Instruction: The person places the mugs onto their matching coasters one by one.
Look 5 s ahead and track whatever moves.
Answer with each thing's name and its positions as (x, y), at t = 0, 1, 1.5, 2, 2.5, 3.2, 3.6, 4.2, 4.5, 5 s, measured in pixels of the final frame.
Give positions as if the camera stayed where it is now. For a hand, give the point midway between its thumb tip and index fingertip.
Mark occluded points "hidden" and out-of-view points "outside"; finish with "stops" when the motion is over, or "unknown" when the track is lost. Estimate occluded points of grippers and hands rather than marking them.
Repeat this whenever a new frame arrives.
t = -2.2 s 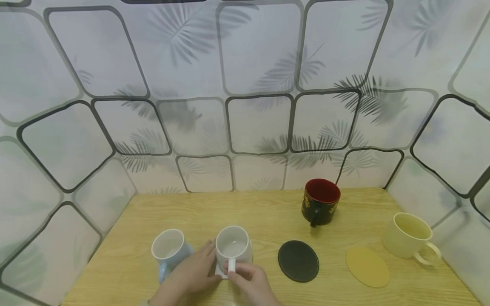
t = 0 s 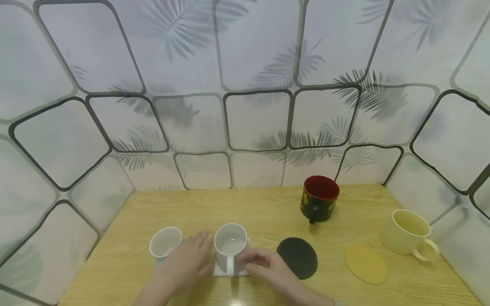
left hand: (213, 250) (220, 242) (228, 243) (239, 247) (251, 253) (265, 261) (272, 265) (277, 272) (281, 274) (285, 275)
right hand: (243, 262) (268, 233) (279, 225) (290, 220) (301, 215) (317, 212) (323, 212) (328, 213) stops

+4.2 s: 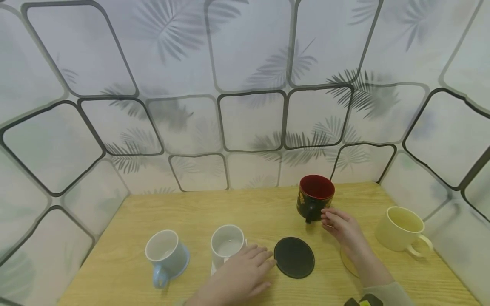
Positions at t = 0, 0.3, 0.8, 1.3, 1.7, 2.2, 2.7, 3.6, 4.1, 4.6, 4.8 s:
left hand: (274, 272) (278, 274) (282, 275) (282, 272) (282, 265) (282, 261) (282, 259) stops
right hand: (324, 212) (324, 213) (322, 214) (320, 214) (318, 213) (314, 211) (311, 212) (303, 210) stops

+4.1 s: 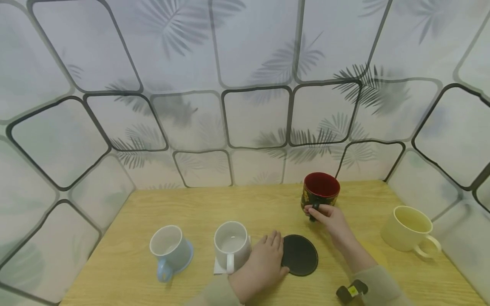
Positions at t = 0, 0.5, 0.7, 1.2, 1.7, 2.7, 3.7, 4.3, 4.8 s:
black patterned mug with red interior: (320, 196) (320, 195) (320, 196) (320, 197) (320, 199) (318, 208) (312, 219) (310, 228) (306, 233)
right hand: (307, 207) (307, 210) (307, 209) (309, 211) (309, 216) (311, 229) (309, 246) (309, 257) (307, 263)

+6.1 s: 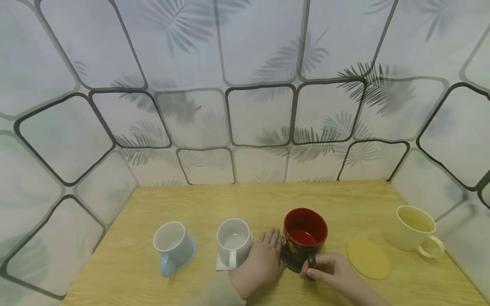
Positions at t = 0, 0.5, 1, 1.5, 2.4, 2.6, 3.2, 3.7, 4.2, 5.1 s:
right hand: (304, 271) (306, 271) (307, 270) (306, 269) (312, 266) (314, 265) (320, 256) (327, 248) (335, 243) (354, 236)

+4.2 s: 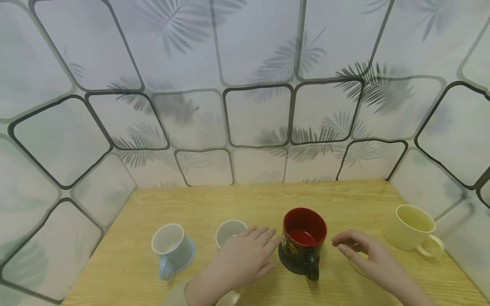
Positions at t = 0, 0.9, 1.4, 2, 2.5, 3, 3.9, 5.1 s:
left hand: (279, 251) (304, 257) (317, 266) (341, 280) (348, 282) (354, 286) (366, 293) (373, 288)
right hand: (334, 243) (353, 236) (367, 234) (373, 234) (384, 231) (400, 230) (417, 230) (434, 231)

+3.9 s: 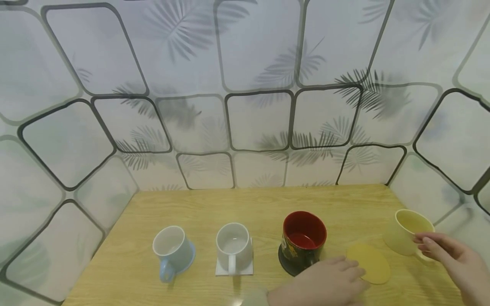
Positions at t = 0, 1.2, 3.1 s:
left hand: (366, 296) (372, 292) (362, 262)
right hand: (416, 234) (433, 234) (450, 237)

